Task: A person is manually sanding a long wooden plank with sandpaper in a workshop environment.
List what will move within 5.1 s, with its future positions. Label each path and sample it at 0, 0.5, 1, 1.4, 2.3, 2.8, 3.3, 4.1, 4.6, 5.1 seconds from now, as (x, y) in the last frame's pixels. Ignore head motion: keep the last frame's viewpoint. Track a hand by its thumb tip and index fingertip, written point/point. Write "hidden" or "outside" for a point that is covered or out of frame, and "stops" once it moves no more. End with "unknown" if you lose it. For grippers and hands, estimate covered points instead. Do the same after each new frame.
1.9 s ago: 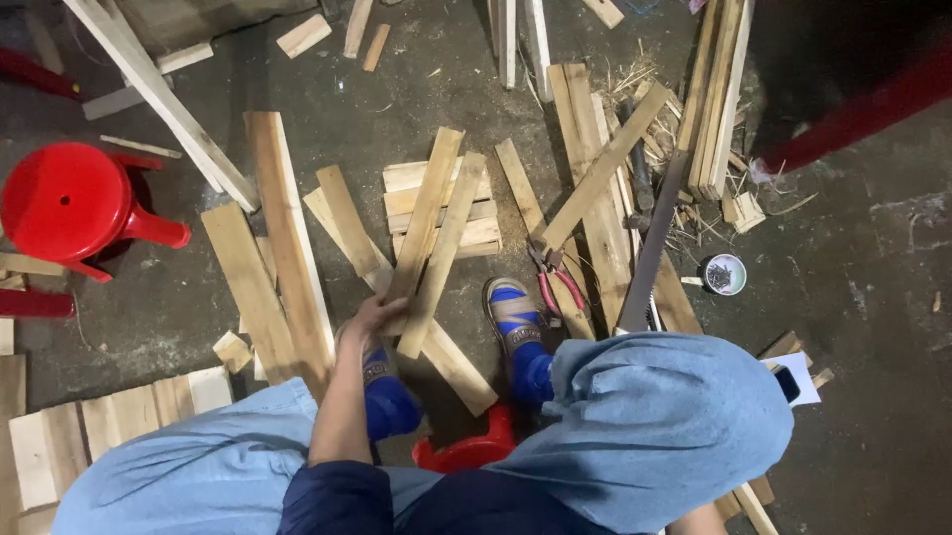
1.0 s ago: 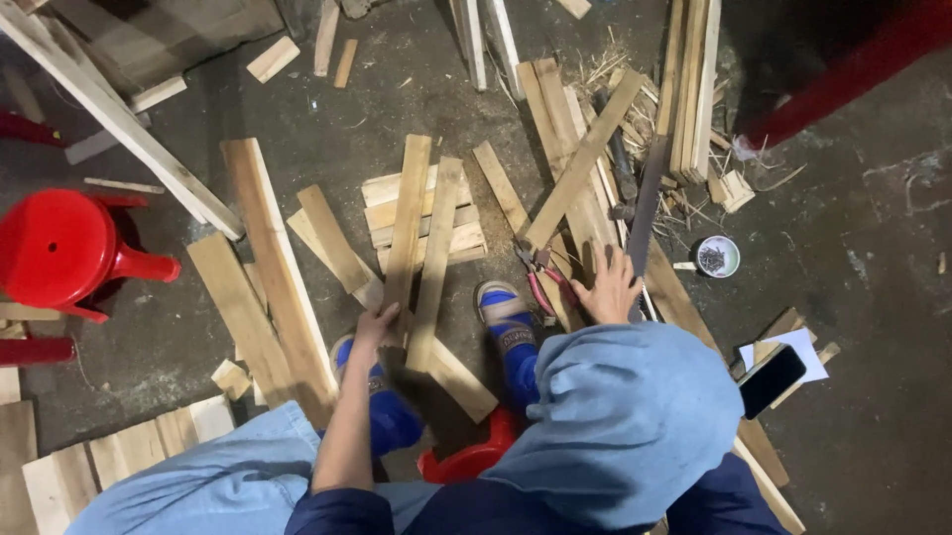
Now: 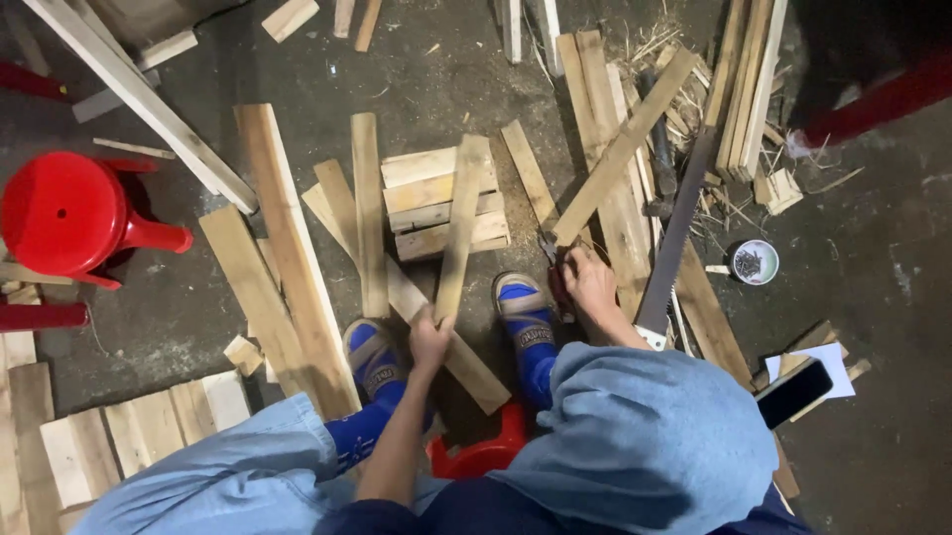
light wooden plank: (460, 235) (497, 169) (491, 178) (506, 177) (513, 208) (504, 202) (497, 154) (528, 164) (534, 161) (540, 199)
reddish-brown sandpaper piece: (559, 279) (552, 156) (487, 225) (517, 123) (526, 112) (477, 163) (473, 187) (540, 80) (530, 94) (573, 51)
left hand: (453, 315)/(439, 307) (464, 248)/(507, 258) (442, 276)/(507, 323) (438, 277)/(503, 327) (499, 323)/(506, 288) (492, 318)/(494, 269) (472, 305)/(470, 254) (484, 312)/(484, 257) (496, 313)/(498, 271) (508, 323)/(516, 276)
right hand: (564, 269)/(569, 260) (583, 197)/(564, 167) (545, 203)/(504, 187) (543, 170)/(500, 138) (541, 146)/(505, 132) (514, 160)/(478, 155) (509, 193)/(464, 169) (558, 118)/(529, 81) (560, 119)/(530, 91) (632, 97)/(588, 38)

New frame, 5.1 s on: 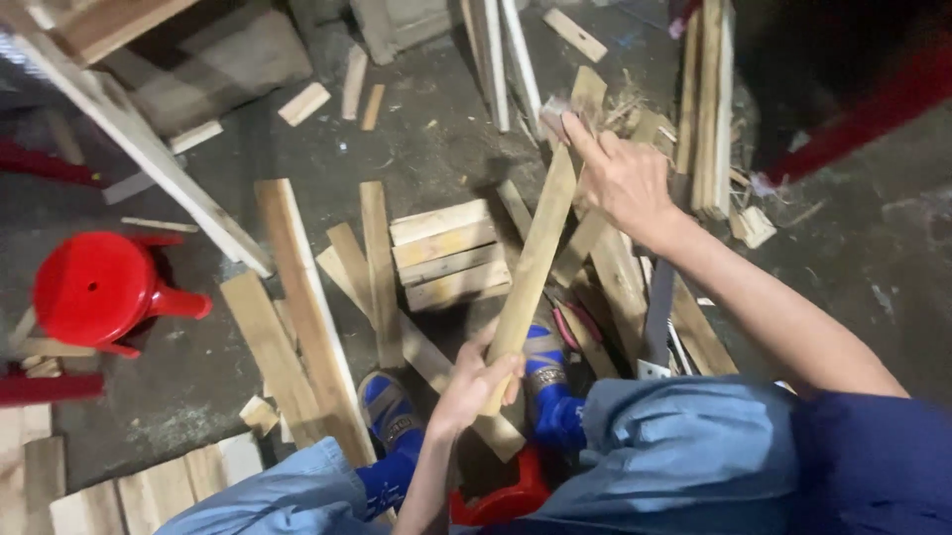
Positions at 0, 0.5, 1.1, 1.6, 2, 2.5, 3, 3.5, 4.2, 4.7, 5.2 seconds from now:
light wooden plank: (540, 242) (546, 225) (552, 218) (538, 219) (535, 215) (538, 222) (554, 243) (540, 247) (557, 246) (548, 243) (509, 235)
reddish-brown sandpaper piece: (556, 119) (564, 116) (571, 144) (573, 127) (576, 121) (571, 126) (594, 92) (561, 120) (612, 69) (599, 84) (506, 227)
left hand: (522, 356)/(524, 313) (528, 350)/(519, 300) (524, 353)/(527, 306) (528, 346)/(517, 298) (525, 347)/(522, 299) (526, 348)/(524, 302) (536, 360)/(538, 314) (529, 360)/(532, 319) (537, 362)/(541, 324) (531, 360)/(537, 333) (510, 347)/(511, 307)
right hand: (610, 152)/(567, 108) (581, 144)/(576, 116) (591, 150)/(589, 160) (558, 163)/(561, 123) (582, 150)/(584, 101) (577, 152)/(568, 117) (621, 107)/(589, 98) (577, 108)/(576, 147) (612, 89)/(580, 101) (611, 104)/(583, 106) (530, 234)/(498, 208)

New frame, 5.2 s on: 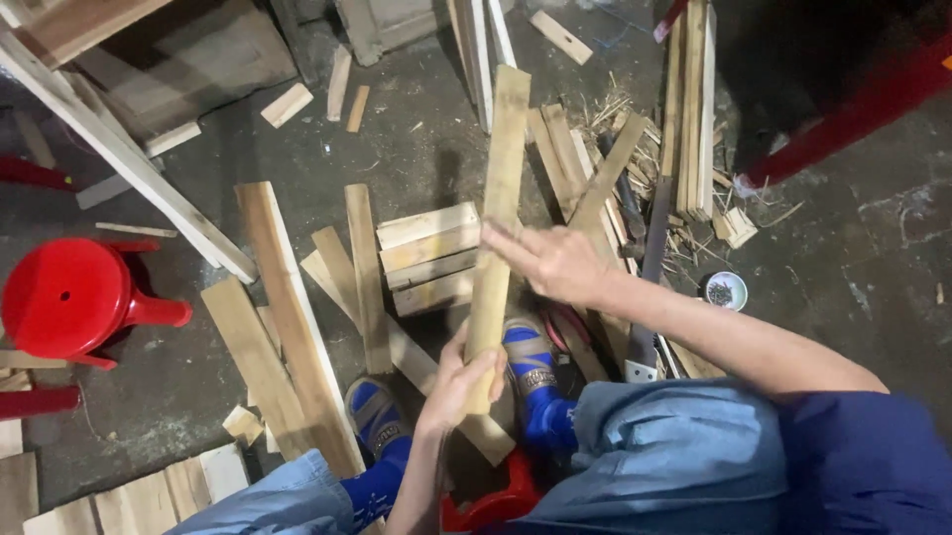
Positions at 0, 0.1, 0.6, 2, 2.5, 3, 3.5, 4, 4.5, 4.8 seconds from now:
light wooden plank: (495, 241) (502, 244) (499, 248) (532, 228) (510, 250) (468, 240) (483, 239) (460, 229) (462, 235) (449, 239)
reddish-brown sandpaper piece: (492, 233) (508, 194) (494, 219) (557, 130) (522, 187) (463, 305) (485, 239) (461, 295) (459, 297) (438, 315)
left hand: (497, 353)/(498, 313) (501, 357)/(501, 315) (499, 353)/(499, 315) (496, 351)/(495, 300) (481, 329)/(500, 303) (446, 319)/(491, 316) (454, 313)/(497, 313) (442, 314)/(488, 314) (435, 310)/(484, 325) (417, 310)/(461, 312)
right hand: (517, 239)/(484, 214) (528, 210)/(500, 180) (521, 237)/(485, 214) (578, 131)/(550, 136) (526, 234)/(498, 202) (491, 303)/(466, 290) (499, 270)/(470, 251) (482, 306)/(453, 284) (490, 297)/(452, 284) (486, 311)/(432, 313)

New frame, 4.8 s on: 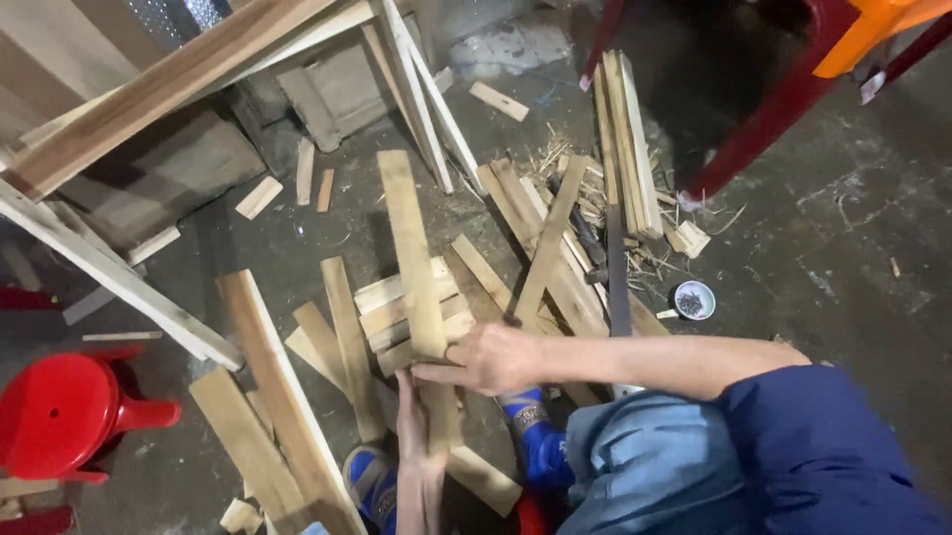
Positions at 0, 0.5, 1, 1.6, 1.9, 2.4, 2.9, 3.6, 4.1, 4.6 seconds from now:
light wooden plank: (419, 297) (432, 293) (411, 288) (451, 295) (485, 302) (488, 303) (478, 304) (486, 299) (487, 300) (510, 304)
reddish-brown sandpaper piece: (418, 372) (434, 296) (419, 343) (449, 268) (498, 157) (510, 159) (481, 228) (478, 241) (481, 232) (525, 152)
left hand: (398, 370)/(442, 365) (410, 368)/(468, 374) (407, 373)/(459, 372) (432, 353)/(460, 402) (460, 387)/(482, 372) (464, 390)/(488, 358) (455, 386)/(476, 361) (467, 385)/(473, 344) (470, 390)/(475, 349) (484, 400)/(480, 351)
right hand: (464, 359)/(412, 370) (451, 322)/(416, 311) (454, 340)/(420, 333) (477, 278)/(436, 265) (534, 179)/(487, 165) (530, 180)/(501, 155) (500, 245)/(468, 228) (491, 260)/(465, 247) (498, 246)/(472, 232) (513, 167)/(527, 193)

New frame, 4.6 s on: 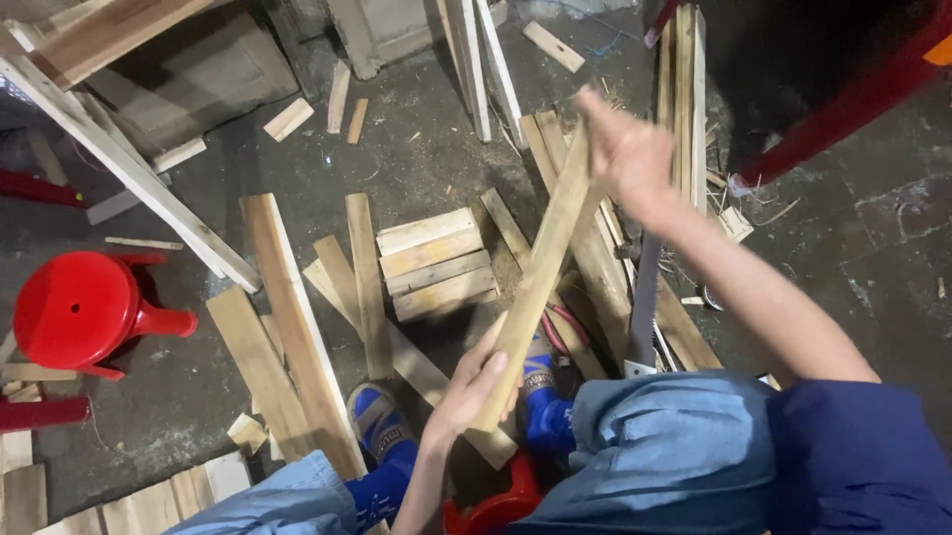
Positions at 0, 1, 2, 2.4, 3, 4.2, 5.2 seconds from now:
light wooden plank: (541, 265) (518, 229) (502, 221) (477, 238) (464, 246) (438, 235) (413, 257)
reddish-brown sandpaper piece: (586, 101) (515, 219) (489, 227) (460, 303) (465, 258) (443, 363) (448, 295)
left hand: (502, 357)/(501, 308) (499, 337)/(493, 304) (487, 336)/(478, 302) (457, 324)/(488, 321) (456, 322)/(471, 300) (449, 321)/(451, 296) (439, 314)/(461, 308)
right hand: (570, 116)/(581, 148) (551, 206)/(524, 183) (502, 251)/(471, 232) (481, 314)/(447, 307) (480, 281)/(446, 265) (463, 351)/(439, 355) (474, 311)/(449, 302)

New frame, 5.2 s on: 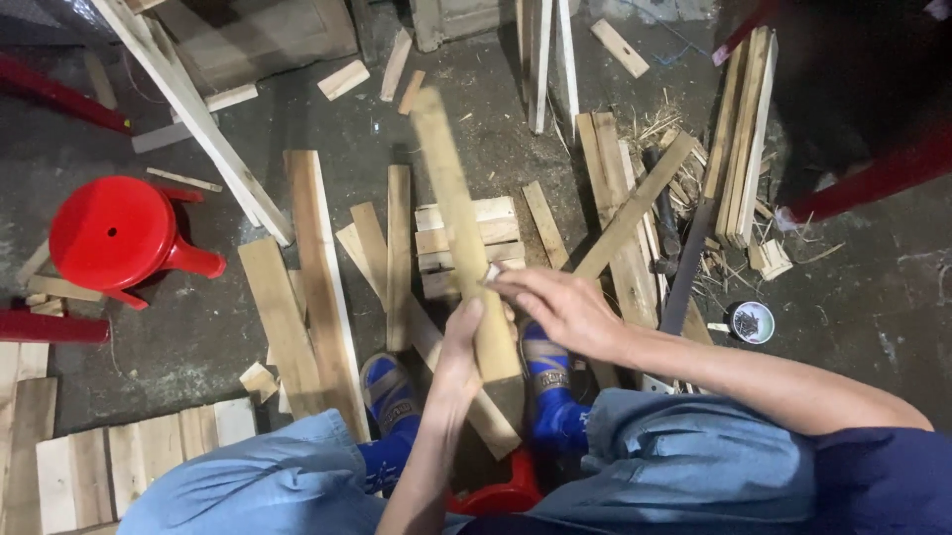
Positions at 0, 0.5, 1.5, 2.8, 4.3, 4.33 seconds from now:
light wooden plank: (463, 235) (397, 270) (473, 326) (462, 298) (437, 292) (440, 292)
reddish-brown sandpaper piece: (495, 278) (523, 273) (591, 202) (514, 290) (494, 306) (496, 307)
left hand: (479, 295)/(500, 294) (371, 297)/(415, 254) (474, 313)/(489, 274) (494, 300)/(448, 259) (492, 291)/(459, 265) (496, 291)/(463, 264)
right hand: (518, 298)/(495, 284) (545, 277)/(526, 274) (595, 191)/(588, 188) (519, 286)/(508, 239) (515, 324)/(493, 306) (518, 312)/(497, 305)

